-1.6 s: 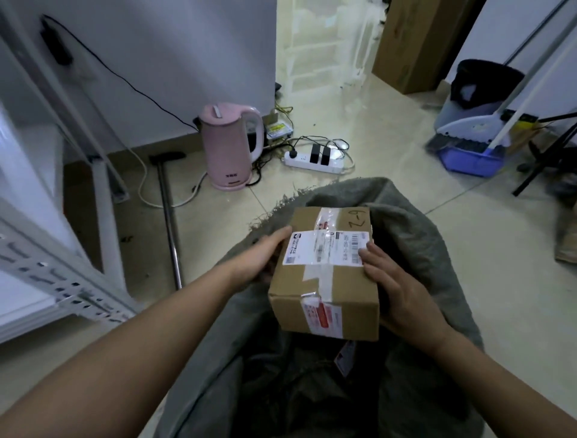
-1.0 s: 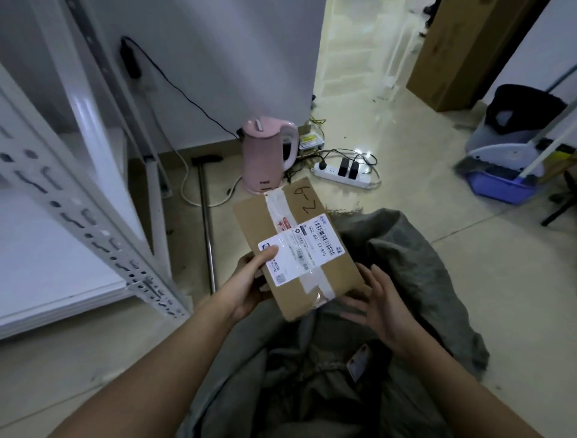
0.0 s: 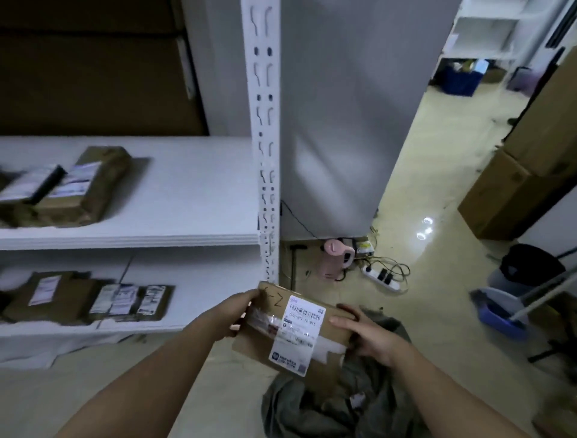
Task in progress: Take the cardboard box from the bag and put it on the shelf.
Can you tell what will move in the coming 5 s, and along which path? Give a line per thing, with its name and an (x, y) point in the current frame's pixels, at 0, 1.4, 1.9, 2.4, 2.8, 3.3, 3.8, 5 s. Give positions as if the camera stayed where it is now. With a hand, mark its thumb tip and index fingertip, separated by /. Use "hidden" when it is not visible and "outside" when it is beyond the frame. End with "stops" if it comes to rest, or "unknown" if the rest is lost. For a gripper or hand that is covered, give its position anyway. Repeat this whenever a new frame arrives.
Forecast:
large taped cardboard box marked 6-2: (294, 336) (129, 200) (139, 197) (138, 191) (133, 191) stops
gray-green woven bag: (347, 397) (347, 397) (347, 397) (347, 397) (347, 397) (347, 397) (347, 397) (347, 384)
long narrow cardboard box with blue-white label: (86, 185) (86, 185) (84, 176) (90, 176) (82, 174) (79, 184) stops
left hand: (262, 290)/(263, 304) (55, 188)/(70, 195) (77, 179)/(78, 181) (78, 178)/(82, 180) (54, 169)/(59, 174) (136, 233)/(134, 241) (253, 330)/(249, 325) (354, 389)/(360, 378)
right hand: (328, 321)/(332, 305) (132, 198)/(156, 163) (141, 177)/(171, 163) (138, 172)/(162, 156) (150, 169)/(168, 169) (207, 244)/(195, 246) (292, 368)/(297, 369) (379, 387)/(388, 389)

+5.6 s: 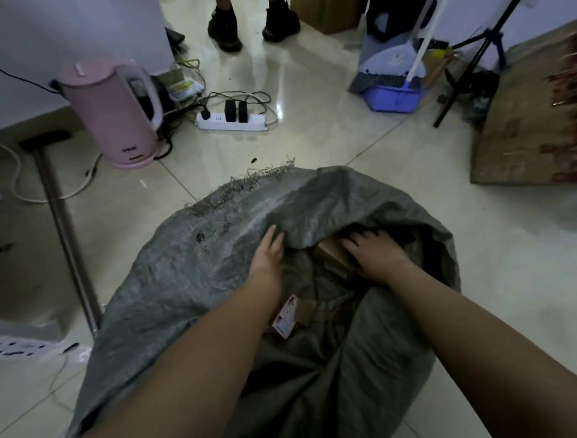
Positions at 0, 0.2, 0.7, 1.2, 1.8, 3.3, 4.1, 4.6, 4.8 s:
small cardboard box with white label: (334, 256) (332, 253) (287, 269) (235, 252) hidden hidden hidden hidden hidden
gray-green woven bag: (288, 312) (278, 308) (268, 312) hidden hidden hidden hidden hidden hidden
left hand: (275, 280)/(288, 253) (231, 271)/(244, 236) (222, 265)/(228, 238) (209, 220)/(226, 238) unknown
right hand: (347, 265)/(338, 235) (334, 263)/(315, 233) (300, 292)/(271, 241) (252, 197)/(262, 210) unknown

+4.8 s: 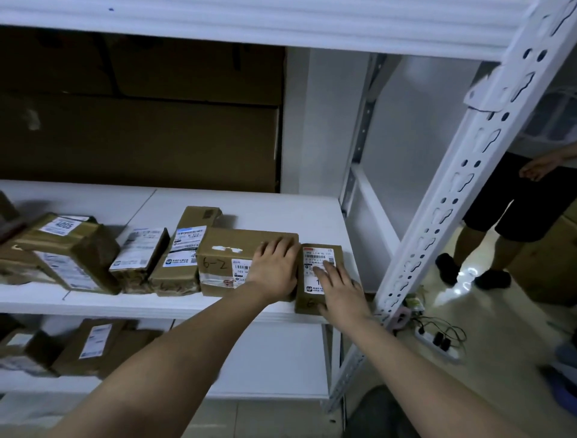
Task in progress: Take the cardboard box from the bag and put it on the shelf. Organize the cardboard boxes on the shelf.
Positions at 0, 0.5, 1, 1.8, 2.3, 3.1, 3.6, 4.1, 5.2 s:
large taped cardboard box marked 6-2: (245, 262) (246, 264) (247, 264) (215, 249) stops
small cardboard box with white label: (320, 277) (317, 268) (319, 269) (305, 279) stops
left hand: (292, 269)/(296, 237) (291, 270)/(296, 237) (284, 254)/(286, 224) (95, 162)/(102, 103) outside outside outside outside outside
right hand: (319, 300)/(316, 262) (320, 285)/(313, 253) (309, 263)/(312, 253) (148, 164)/(157, 136) outside outside outside outside outside

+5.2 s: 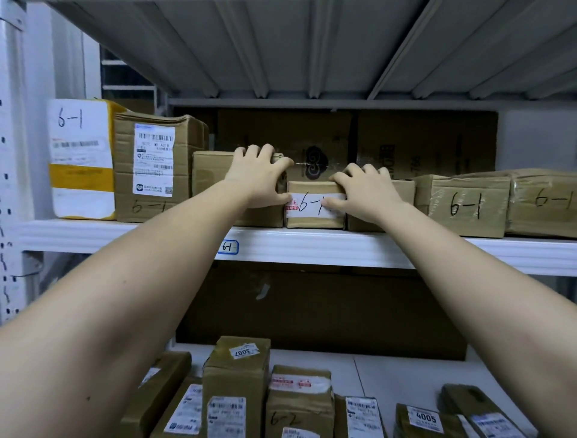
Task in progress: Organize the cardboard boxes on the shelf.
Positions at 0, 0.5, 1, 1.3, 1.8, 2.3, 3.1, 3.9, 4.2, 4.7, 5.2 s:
long narrow cardboard box with blue-white label: (482, 414) (482, 414) (482, 414) (482, 414) (482, 414) (482, 414) (482, 414) (482, 414) (500, 437) stops
left hand: (293, 193)/(290, 157) (298, 187)/(291, 151) (247, 201)/(244, 171) (190, 283)/(192, 248) (189, 420)/(193, 373) outside/(206, 415) outside outside/(374, 410) outside/(434, 390) outside/(441, 403) outside/(444, 404)
right hand: (322, 197)/(333, 176) (320, 196)/(332, 177) (269, 187)/(274, 170) (213, 280)/(211, 268) (214, 410)/(222, 344) (233, 395)/(230, 350) (320, 397)/(322, 382) outside outside outside outside

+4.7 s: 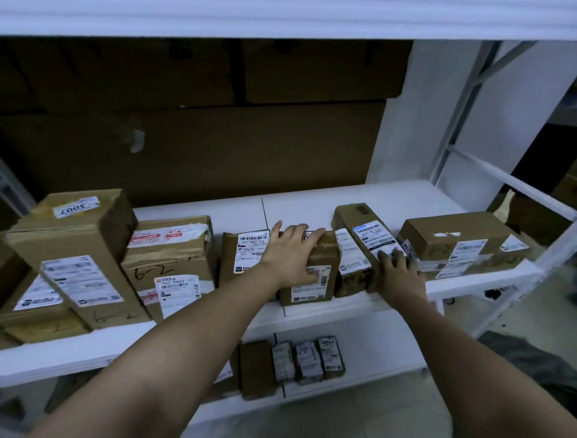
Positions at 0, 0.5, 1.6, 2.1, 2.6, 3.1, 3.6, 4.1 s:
long narrow cardboard box with blue-white label: (371, 239) (373, 240) (367, 273) hidden hidden hidden hidden hidden
left hand: (320, 272)/(322, 225) (321, 270)/(324, 225) outside/(144, 420) (162, 404)/(160, 368) (168, 393)/(173, 361) (176, 390)/(171, 360) (226, 405)/(228, 377) (230, 410)/(230, 378)
right hand: (368, 283)/(381, 250) (375, 278)/(382, 252) (235, 434)/(243, 410) (205, 409)/(203, 385) (210, 412)/(206, 385) (210, 410)/(208, 384) (257, 399)/(251, 375) (258, 388)/(250, 367)

